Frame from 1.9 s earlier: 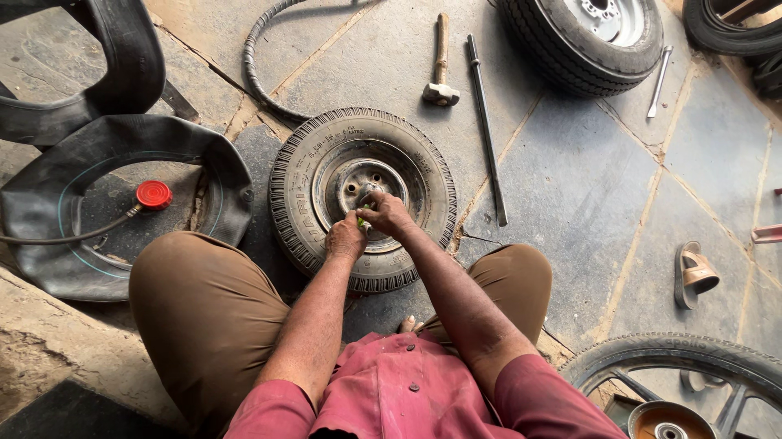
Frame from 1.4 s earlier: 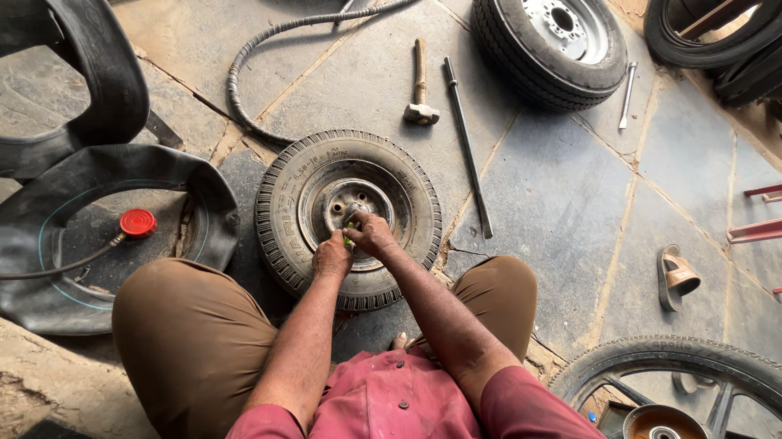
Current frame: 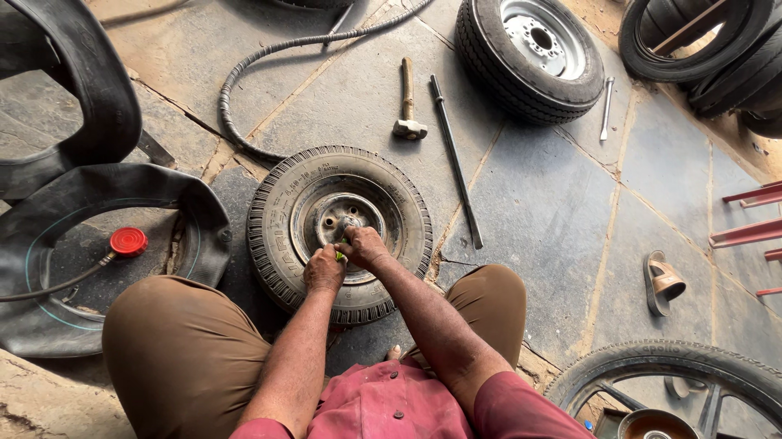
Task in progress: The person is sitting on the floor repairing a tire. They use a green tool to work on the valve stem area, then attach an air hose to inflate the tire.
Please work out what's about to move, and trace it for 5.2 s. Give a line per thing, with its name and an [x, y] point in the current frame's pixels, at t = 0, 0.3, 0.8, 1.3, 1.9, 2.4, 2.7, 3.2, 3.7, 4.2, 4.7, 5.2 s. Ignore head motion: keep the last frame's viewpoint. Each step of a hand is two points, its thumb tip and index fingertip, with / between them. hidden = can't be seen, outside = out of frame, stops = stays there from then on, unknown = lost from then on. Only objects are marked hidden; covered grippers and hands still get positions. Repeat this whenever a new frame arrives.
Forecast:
green-handled valve tool: [340, 256] [339, 250] [337, 249] [337, 226] [63, 279] outside outside outside stops
left hand: [344, 257]/[335, 253] [344, 258]/[334, 255] [337, 257]/[330, 255] [346, 227]/[342, 229] [107, 269]/[101, 273] outside outside outside/[108, 437] outside outside [121, 433]/[84, 426] [123, 404]/[92, 398]
right hand: [336, 247]/[349, 242] [339, 253]/[344, 240] [346, 253]/[353, 262] [338, 276]/[345, 274] [342, 273]/[345, 263] [347, 264]/[351, 258] [354, 269]/[360, 263] [352, 250]/[365, 231] [346, 261]/[357, 238] [366, 245]/[374, 225] [337, 352]/[342, 328] [354, 314]/[351, 312]

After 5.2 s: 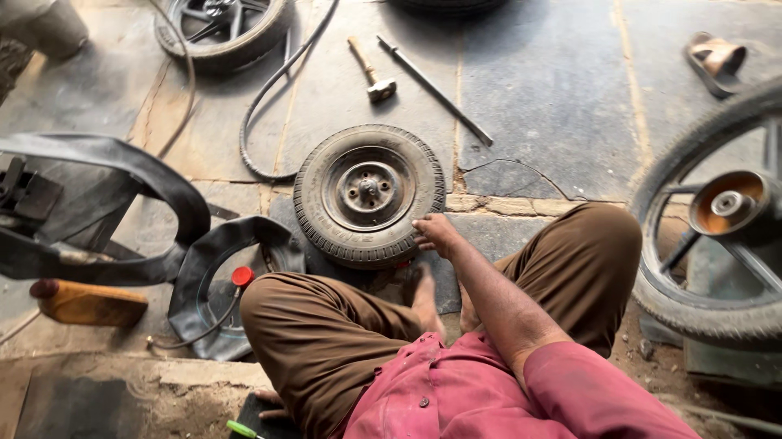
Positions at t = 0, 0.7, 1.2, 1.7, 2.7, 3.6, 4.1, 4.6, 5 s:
left hand: [291, 353]/[273, 357] [292, 350]/[281, 355] [269, 338]/[263, 343] [238, 271]/[240, 275] [324, 252]/[314, 272] [409, 256]/[398, 258] [414, 275]/[398, 271] [361, 203]/[341, 203] [344, 177]/[305, 178]
right hand: [413, 224]/[412, 225] [652, 144]/[655, 130] [540, 186]/[557, 196] [526, 216]/[539, 222] [513, 254]/[532, 266] [522, 240]/[538, 252] [488, 188]/[486, 166] [398, 239]/[401, 236] [367, 213]/[371, 211]

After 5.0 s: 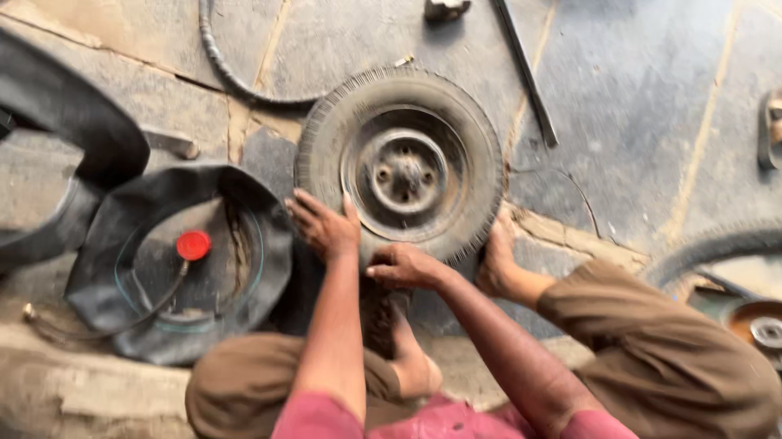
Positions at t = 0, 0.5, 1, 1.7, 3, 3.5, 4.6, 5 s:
black air hose with red nozzle: [213, 55] [239, 85] [244, 90] [266, 15] [405, 136] [452, 91] [497, 165] [508, 173]
left hand: [346, 195]/[293, 189] [343, 204]/[291, 196] [341, 206]/[293, 196] [336, 205]/[287, 195] [398, 313]/[376, 292] [421, 293]/[401, 270] [394, 246]/[385, 233] [402, 257]/[399, 237]
right hand: [371, 268]/[375, 258] [295, 111]/[293, 99] [297, 109]/[299, 99] [339, 65]/[349, 58] [440, 159]/[449, 150] [482, 145]/[486, 143] [479, 161]/[485, 173] [490, 156]/[494, 170]

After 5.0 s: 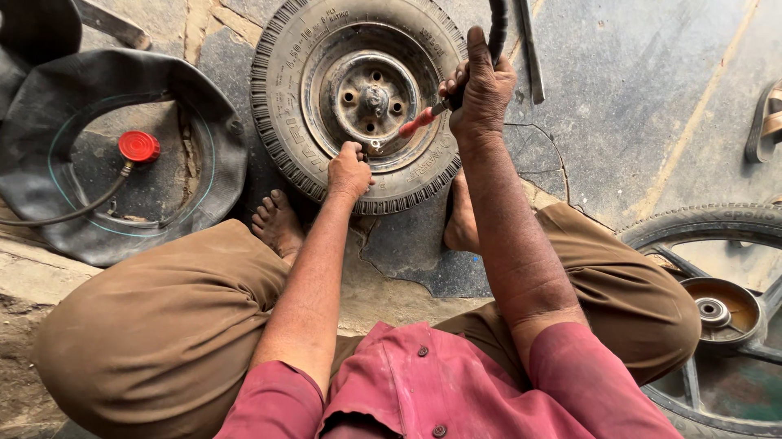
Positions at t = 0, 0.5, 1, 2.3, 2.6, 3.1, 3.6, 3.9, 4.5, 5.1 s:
black air hose with red nozzle: [497, 27] [461, 27] [459, 38] [450, 57] stops
left hand: [361, 165]/[362, 146] [360, 165]/[365, 153] [368, 147]/[368, 155] stops
right hand: [477, 34]/[476, 61] [450, 37]/[439, 66] [443, 45]/[433, 78] [434, 54]/[425, 82] stops

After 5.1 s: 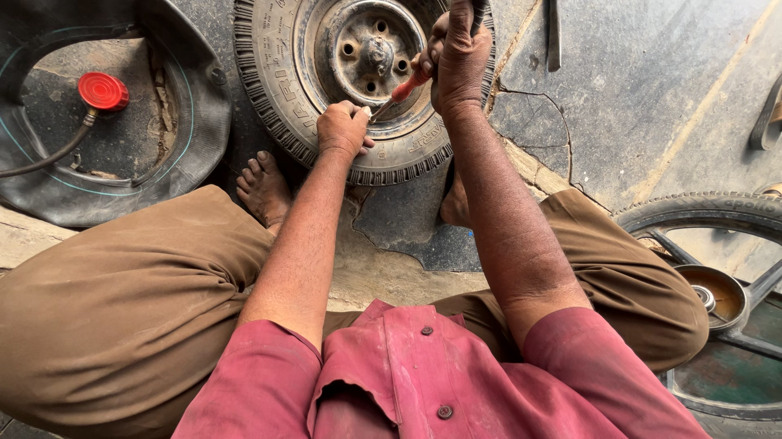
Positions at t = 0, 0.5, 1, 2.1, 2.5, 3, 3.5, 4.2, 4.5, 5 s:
black air hose with red nozzle: [478, 15] [475, 13] [464, 9] outside outside outside [227, 15] [240, 22] [213, 8] outside
left hand: [366, 109]/[364, 117] [366, 108]/[365, 118] [364, 106]/[364, 115] [364, 105]/[364, 117] [368, 90]/[369, 102] [375, 117]/[363, 96] [413, 166]/[403, 141] [413, 210]/[410, 194] [366, 242]/[349, 219] [353, 185]/[337, 180]
right hand: [462, 3]/[442, 40] [458, 0]/[441, 37] outside/[431, 27] outside/[433, 25] outside/[447, 13] [398, 8]/[403, 25] [304, 114]/[327, 95] [302, 102]/[315, 84] [317, 117]/[331, 105] outside

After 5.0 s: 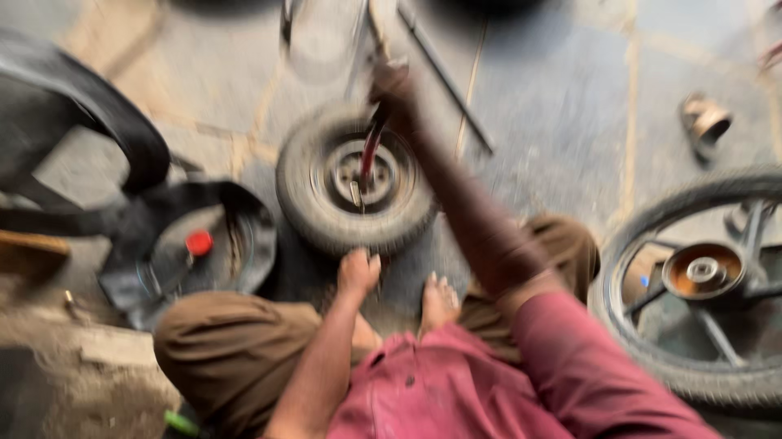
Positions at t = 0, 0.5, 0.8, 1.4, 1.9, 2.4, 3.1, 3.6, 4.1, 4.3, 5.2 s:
black air hose with red nozzle: [378, 119] [374, 92] [329, 106] [384, 98] [381, 106] [353, 108] [329, 108] [331, 106] [330, 105] [332, 106] [366, 118]
left hand: [378, 256]/[367, 258] [380, 234]/[348, 216] [363, 236]/[332, 216] [353, 228]/[329, 208] [354, 195]/[332, 178] [367, 194]/[325, 172] [375, 205]/[337, 183] [375, 204]/[339, 181] [379, 202]/[341, 180] [378, 203]/[340, 181] [422, 204]/[389, 181]
right hand: [361, 83]/[365, 72] [420, 139]/[421, 150] [373, 142]/[379, 153] [381, 119]/[390, 138] [373, 123]/[382, 139] [349, 126]/[359, 145] [369, 145]/[377, 162] [371, 142]/[377, 156] [373, 141]/[383, 156] [372, 142]/[383, 157] [427, 184]/[434, 183]

